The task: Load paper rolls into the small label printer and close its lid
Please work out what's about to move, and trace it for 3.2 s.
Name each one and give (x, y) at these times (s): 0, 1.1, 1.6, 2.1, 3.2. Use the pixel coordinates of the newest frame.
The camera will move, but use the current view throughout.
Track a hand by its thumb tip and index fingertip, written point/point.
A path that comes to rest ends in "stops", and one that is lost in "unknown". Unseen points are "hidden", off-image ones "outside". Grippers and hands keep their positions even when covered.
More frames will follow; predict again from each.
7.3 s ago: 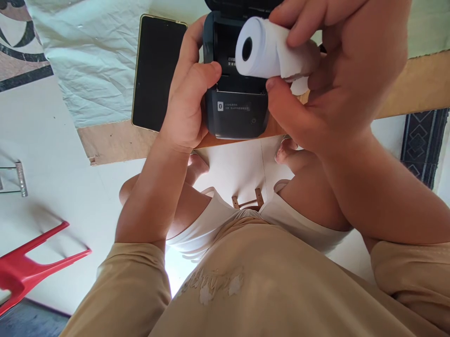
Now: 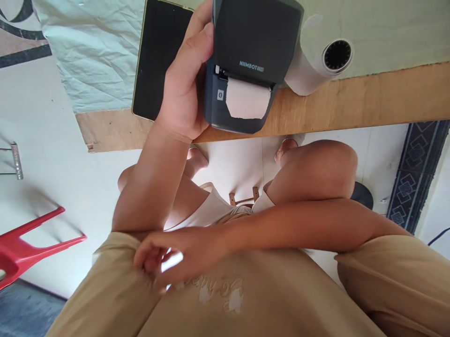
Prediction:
dark label printer with hinged lid: (246, 66) (247, 63) (249, 63) (248, 64) (245, 35)
left hand: (206, 28)/(234, 24) (211, 24)/outside (214, 28)/outside (218, 25)/(238, 34) (211, 22)/(237, 1)
right hand: (153, 296)/(137, 270) (155, 279)/(139, 256) (175, 279)/(151, 294) (167, 300)/(168, 290) (235, 104)/(220, 92)

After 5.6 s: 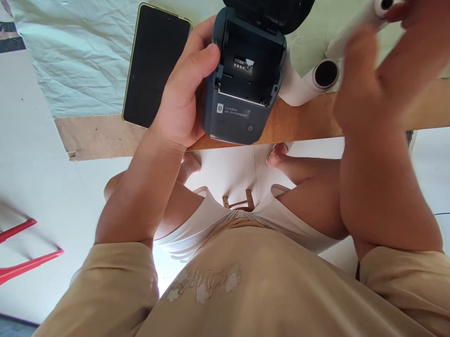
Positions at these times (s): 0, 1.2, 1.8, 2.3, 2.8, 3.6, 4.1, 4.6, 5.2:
dark label printer with hinged lid: (244, 77) (243, 77) (242, 77) (243, 77) (239, 80) (233, 88) (237, 90) (234, 96) (234, 97)
thick white paper roll: (364, 23) hidden hidden hidden hidden hidden hidden (358, 62) (358, 62)
thin white paper roll with black core: (311, 81) (298, 79) (340, 62) hidden (314, 59) (271, 54) (266, 50) (257, 62) (248, 74)
left hand: (209, 47)/(242, 32) (212, 45)/(241, 28) (210, 45)/(241, 31) (211, 44)/(240, 30) (214, 49)/(239, 26) (215, 51)/(243, 42) (213, 53)/(239, 35) (221, 67)/(238, 31) (234, 73)/(245, 35)
right hand: (368, 29)/outside (336, 31)/(293, 67) (343, 76)/(334, 55) (331, 85)/(315, 5) (316, 22)/(293, 61) (278, 57)/(279, 33) (286, 49)/(266, 24) unknown

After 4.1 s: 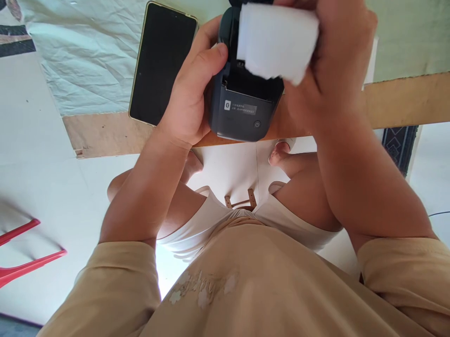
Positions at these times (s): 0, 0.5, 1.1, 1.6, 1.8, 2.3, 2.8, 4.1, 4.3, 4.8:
dark label printer with hinged lid: (245, 84) (242, 90) (242, 90) (239, 86) (235, 82) (239, 83) (238, 87) (253, 66) (255, 65) (251, 68)
thin white paper roll with black core: (276, 42) (267, 54) (258, 67) (266, 56) (262, 51) (269, 61) (265, 69) (247, 115) stops
left hand: (222, 46)/(249, 28) (230, 60)/(248, 24) (243, 66)/(255, 27) (241, 56)/(252, 13) (242, 59)/(246, 13) (242, 60)/(250, 13) (242, 51)/(257, 15) (243, 95)/(241, 20) (239, 115)/(245, 16) (242, 80)/(247, 28)

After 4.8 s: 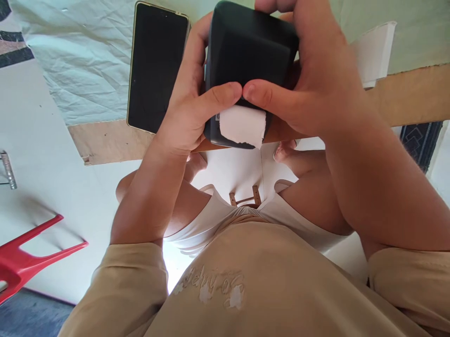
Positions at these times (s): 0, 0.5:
dark label printer with hinged lid: (247, 73) (254, 67)
left hand: (237, 88)/(240, 29) (198, 38)/(254, 15)
right hand: (251, 93)/(257, 14) (262, 81)/outside

